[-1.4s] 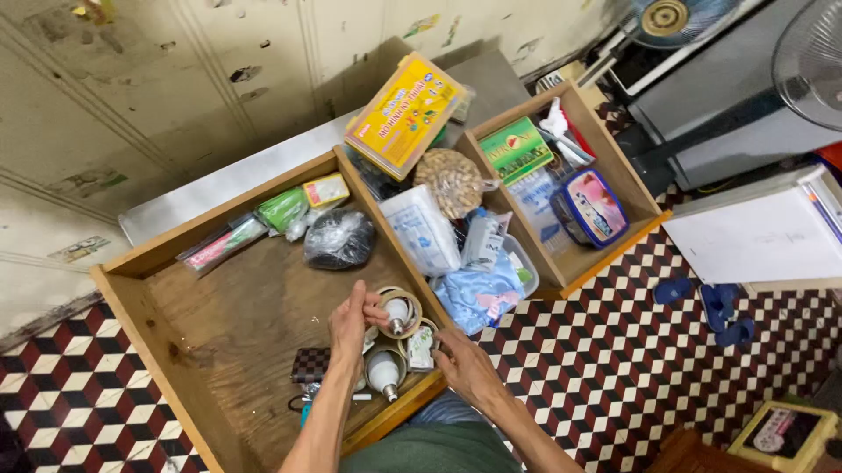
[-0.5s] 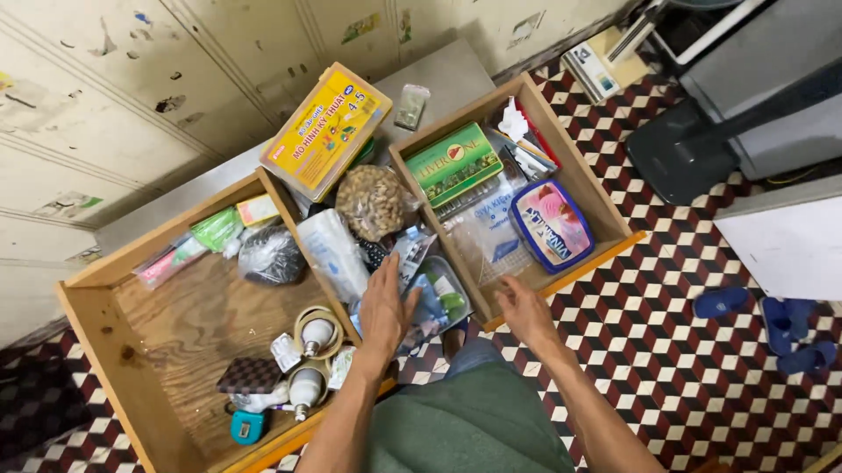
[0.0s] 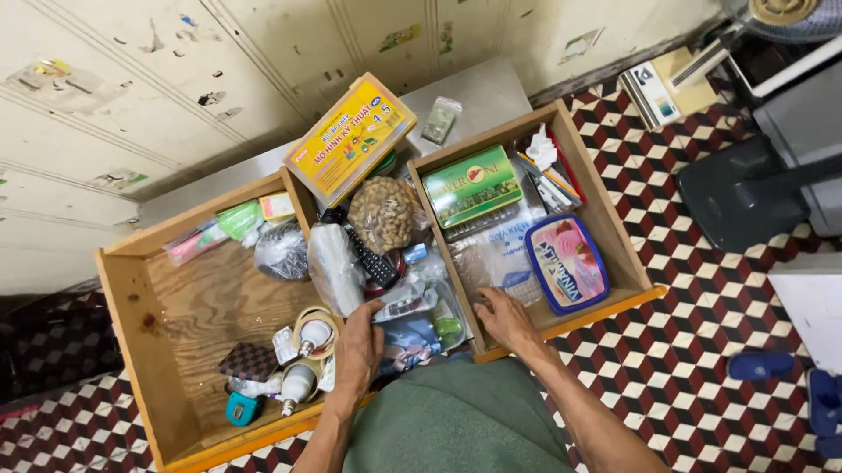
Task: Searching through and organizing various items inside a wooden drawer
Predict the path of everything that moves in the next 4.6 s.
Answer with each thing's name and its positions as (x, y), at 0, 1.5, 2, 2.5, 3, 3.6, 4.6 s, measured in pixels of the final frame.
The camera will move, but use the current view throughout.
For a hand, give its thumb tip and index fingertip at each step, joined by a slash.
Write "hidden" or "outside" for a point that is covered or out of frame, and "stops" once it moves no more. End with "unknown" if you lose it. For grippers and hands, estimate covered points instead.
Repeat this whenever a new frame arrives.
crumpled white tissue: (541, 148) hidden (259, 379) (221, 366) (224, 359) (107, 318) (184, 298)
left hand: (374, 327)/(381, 307) (295, 389)/(281, 376) (160, 426)/(184, 399) outside/(76, 459) outside outside/(125, 455) (122, 438)/(121, 419)
right hand: (478, 305)/(477, 290) (492, 166)/(496, 167) (226, 410)/(217, 400) (167, 401)/(164, 391) (177, 389)/(177, 383) (16, 365)/(16, 361) (137, 327)/(138, 325)

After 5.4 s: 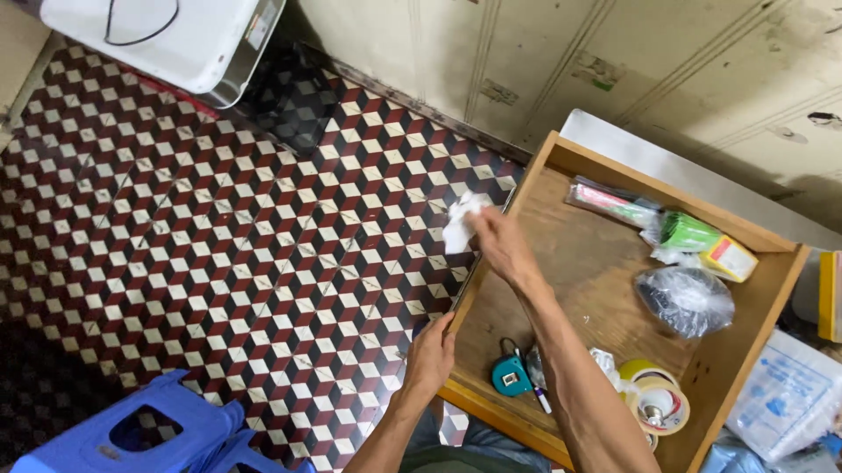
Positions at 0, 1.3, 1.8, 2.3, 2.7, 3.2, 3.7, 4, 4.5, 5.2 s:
crumpled white tissue: (462, 221) (604, 312) (607, 318) (560, 311) (548, 299) (554, 282) (432, 266) (511, 237) (544, 277) (496, 291)
left hand: (450, 334)/(451, 312) (458, 342)/(453, 323) (460, 342)/(455, 324) (457, 342)/(455, 326) (456, 343)/(451, 325) (456, 348)/(450, 331) (438, 349)/(436, 332) (429, 349)/(427, 331) (428, 346)/(427, 330) (420, 338)/(420, 330)
right hand: (471, 216)/(466, 234) (593, 318)/(595, 313) (596, 326)/(599, 322) (556, 314)/(559, 313) (541, 302)/(552, 298) (539, 288)/(548, 289) (452, 278)/(453, 266) (531, 257)/(541, 244) (532, 290)/(535, 290) (532, 171)/(533, 156)

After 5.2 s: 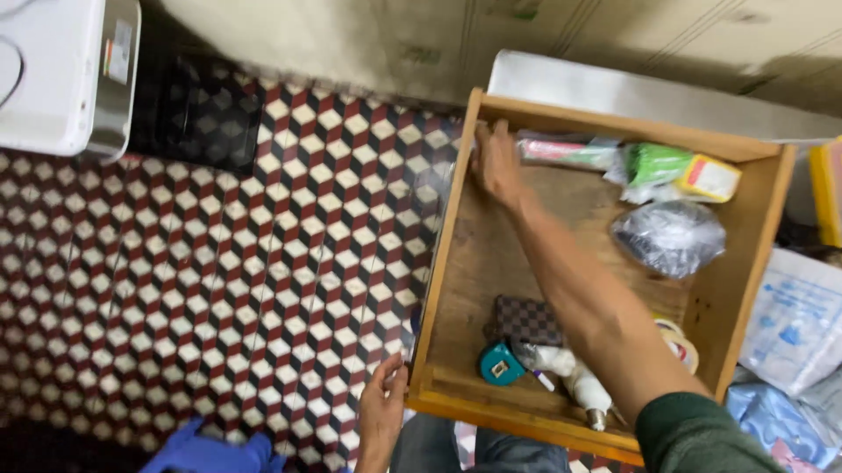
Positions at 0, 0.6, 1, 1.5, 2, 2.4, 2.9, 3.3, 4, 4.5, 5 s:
crumpled white tissue: (475, 280) (438, 302) (429, 294) (412, 279) (389, 263) (368, 295) (452, 316) (597, 341) outside outside outside
stack of white packets with blue print: (793, 319) (793, 319) (793, 319) (793, 319) (793, 319) (793, 319) (793, 319) (793, 319) (793, 319) (793, 319) outside
clear plastic bag: (793, 319) (793, 319) (793, 319) (793, 319) (793, 319) (793, 319) (793, 319) (793, 319) (793, 319) (793, 319) outside
left hand: (401, 368)/(401, 356) (407, 367)/(403, 352) (409, 368)/(405, 353) (399, 369)/(396, 350) (275, 327)/(308, 297) (317, 341)/(331, 320) (472, 381)/(482, 367) (631, 437)/(635, 392) outside/(762, 472) (725, 455)/(732, 438) outside/(753, 436)
right hand: (481, 151)/(478, 135) (448, 332)/(441, 323) (447, 353)/(435, 334) (408, 322)/(399, 304) (380, 307)/(365, 278) (387, 356)/(364, 336) (475, 391)/(478, 371) (632, 402)/(641, 386) outside outside outside

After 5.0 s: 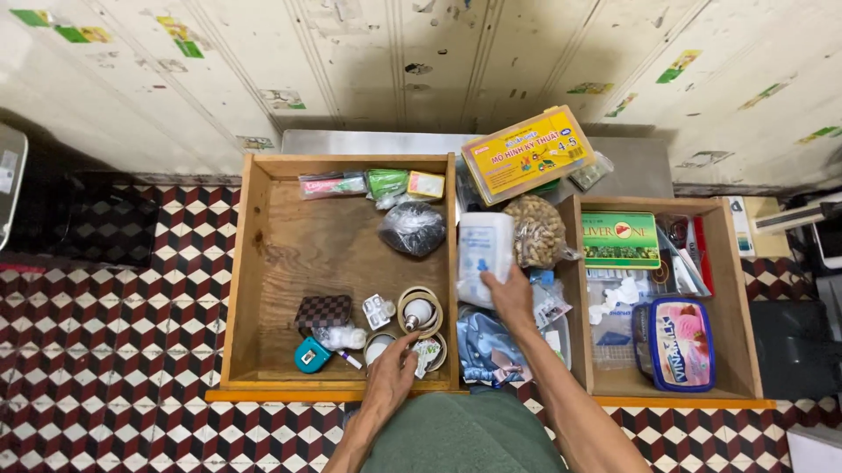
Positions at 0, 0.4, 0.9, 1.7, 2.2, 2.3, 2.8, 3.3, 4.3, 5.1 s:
stack of white packets with blue print: (484, 258) (474, 262) (439, 261) (355, 277) (318, 266) (304, 271) (263, 278) (284, 310) (288, 281) (291, 307)
clear plastic bag: (484, 258) (474, 262) (439, 261) (355, 277) (315, 267) (301, 271) (263, 278) (285, 300) (286, 281) (293, 283)
left hand: (414, 353)/(418, 332) (449, 292)/(427, 265) (445, 299)/(405, 262) (326, 277)/(337, 278) (249, 283)/(257, 280) (234, 283)/(244, 278) (214, 288)/(224, 285) (259, 290)/(259, 283) (242, 290)/(249, 273) (220, 266)/(242, 265)
right hand: (484, 274)/(491, 267) (474, 282)/(476, 276) (446, 303)/(461, 278) (353, 290)/(379, 254) (309, 287)/(327, 265) (297, 289)/(308, 271) (236, 292)/(239, 274) (234, 292)/(232, 282) (245, 287)/(240, 287) (309, 283)/(308, 280)

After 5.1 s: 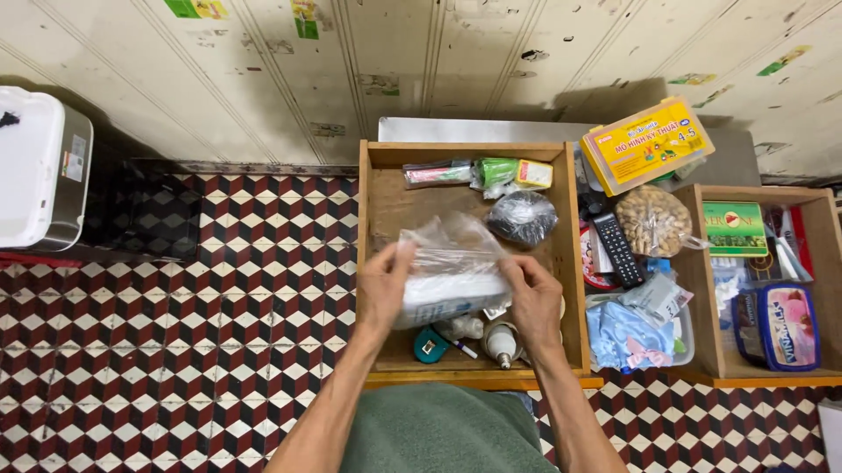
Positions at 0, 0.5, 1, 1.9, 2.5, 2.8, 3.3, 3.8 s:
stack of white packets with blue print: (450, 292) (434, 268) (424, 284) (429, 273) (448, 313) (446, 309) (506, 292) (540, 282)
clear plastic bag: (450, 267) (428, 262) (417, 272) (431, 275) (464, 314) (467, 316) (430, 266) (412, 269)
left hand: (408, 251)/(421, 249) (393, 235)/(409, 234) (416, 241)/(429, 239) (491, 300)/(494, 307) (430, 248)/(440, 244) (424, 243)/(432, 227) (359, 215)/(367, 211) (344, 204)/(343, 185)
right hand: (501, 264)/(496, 262) (530, 266)/(519, 263) (440, 275)/(428, 268) (442, 326)/(443, 292) (432, 316)/(443, 284) (487, 277)/(475, 277) (545, 274)/(541, 267) (602, 273)/(583, 263)

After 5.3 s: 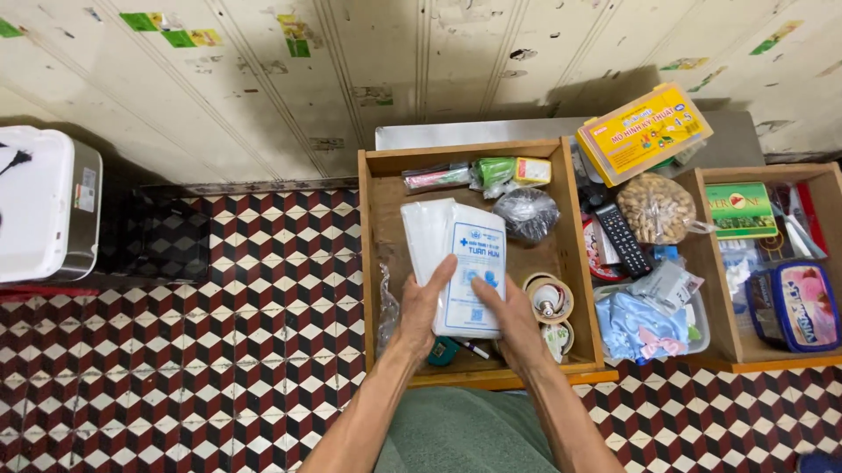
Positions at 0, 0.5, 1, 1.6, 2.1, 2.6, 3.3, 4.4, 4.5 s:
stack of white packets with blue print: (462, 268) (446, 269) (466, 274) (448, 266) (442, 272) (442, 277) (496, 300) (474, 308) (477, 311)
clear plastic bag: (387, 305) (387, 305) (387, 305) (387, 305) (387, 305) (387, 305) (392, 296) (468, 272) (482, 279)
left hand: (471, 249)/(458, 264) (433, 249)/(452, 269) (448, 255)/(432, 238) (406, 257)/(426, 249) (419, 252)/(452, 251) (442, 271)/(450, 268) (439, 343)/(423, 327) (490, 294)/(454, 269) (479, 291)/(463, 268)
right hand: (470, 281)/(470, 269) (534, 251)/(530, 244) (469, 285)/(485, 275) (488, 274)/(491, 252) (457, 289)/(456, 276) (448, 291)/(471, 267) (496, 305)/(508, 303) (476, 323)/(488, 308) (476, 320)/(488, 304)

